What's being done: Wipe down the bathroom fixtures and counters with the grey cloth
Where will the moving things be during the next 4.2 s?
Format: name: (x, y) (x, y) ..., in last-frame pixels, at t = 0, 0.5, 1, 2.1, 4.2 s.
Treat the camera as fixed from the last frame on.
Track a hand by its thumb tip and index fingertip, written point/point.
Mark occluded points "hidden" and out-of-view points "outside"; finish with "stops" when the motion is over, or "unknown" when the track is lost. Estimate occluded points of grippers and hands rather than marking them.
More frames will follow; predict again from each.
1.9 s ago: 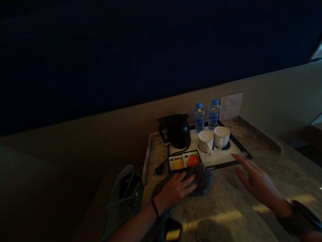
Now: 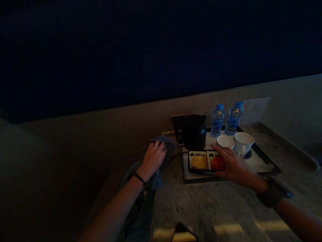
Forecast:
grey cloth: (160, 156) (161, 150) (161, 151) (289, 180) (265, 204)
black tea sachet box: (206, 161) (199, 163) stops
white cup: (243, 144) (243, 144) (243, 144) (243, 144) (279, 133)
white cup: (225, 144) (225, 144) (225, 144) (225, 144) (243, 141)
clear plastic packet: (256, 163) (256, 163) (263, 165) (312, 139) (250, 164)
left hand: (166, 154)/(167, 155) (169, 148)/(170, 149) (155, 150)/(162, 141) (292, 180)/(286, 175) (251, 137)/(237, 126)
right hand: (217, 172)/(212, 145) (208, 174)/(204, 150) (243, 178)/(239, 168) (301, 144)/(286, 143) (285, 123)/(280, 125)

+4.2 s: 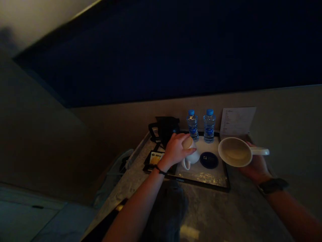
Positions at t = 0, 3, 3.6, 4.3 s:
grey cloth: (169, 208) (186, 124) (170, 97) (161, 109)
white cup: (236, 153) (209, 154) stops
pair of water bottles: (201, 126) (250, 127) (207, 120) (201, 126)
left hand: (195, 149)/(190, 136) (191, 134)/(190, 138) (169, 99)/(174, 95) (155, 111)/(163, 104)
right hand: (242, 142)/(237, 144) (255, 109)/(264, 108) (202, 105)/(209, 107) (188, 116)/(194, 115)

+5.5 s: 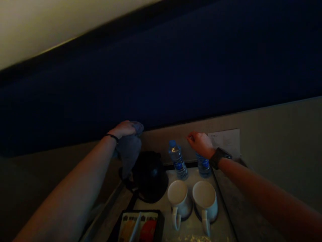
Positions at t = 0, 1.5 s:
grey cloth: (129, 145) outside
left hand: (135, 131)/(138, 131) outside

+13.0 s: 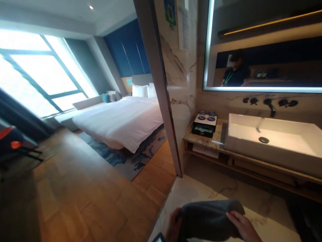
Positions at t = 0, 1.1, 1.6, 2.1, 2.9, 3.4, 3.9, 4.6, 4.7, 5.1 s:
grey cloth: (207, 218) (206, 143) (194, 128) (197, 121) (191, 121) (217, 108) (208, 111) (219, 119) (219, 117) (220, 123)
right hand: (226, 212)/(228, 219) (220, 140)/(218, 143) (212, 126)/(212, 131) (210, 127)/(208, 127) (210, 128)/(208, 127) (212, 127)/(208, 134) (213, 125)/(209, 132) stops

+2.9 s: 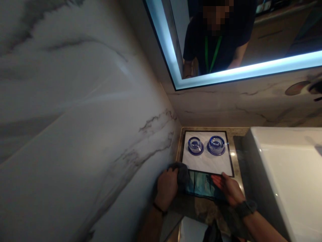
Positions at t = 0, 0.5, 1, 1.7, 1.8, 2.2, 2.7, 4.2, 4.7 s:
grey cloth: (178, 175) (227, 127) (207, 132) (233, 142) (231, 139) (238, 158) (233, 140) (203, 134) (182, 158)
marble-topped amenity box with glasses: (207, 160) (215, 173) (211, 169) (209, 172) (209, 170) (205, 170) (208, 170) hidden (219, 172)
left hand: (175, 175)/(180, 171) (224, 131)/(230, 132) (218, 128)/(217, 132) (238, 144)/(236, 144) (236, 138)/(233, 139) (236, 175)/(240, 175) (228, 147)/(233, 145) (202, 138)/(206, 135) (182, 168)/(184, 162)
right hand: (221, 174)/(218, 175) (231, 191)/(223, 196) (233, 184)/(223, 192) (233, 181)/(222, 188) stops

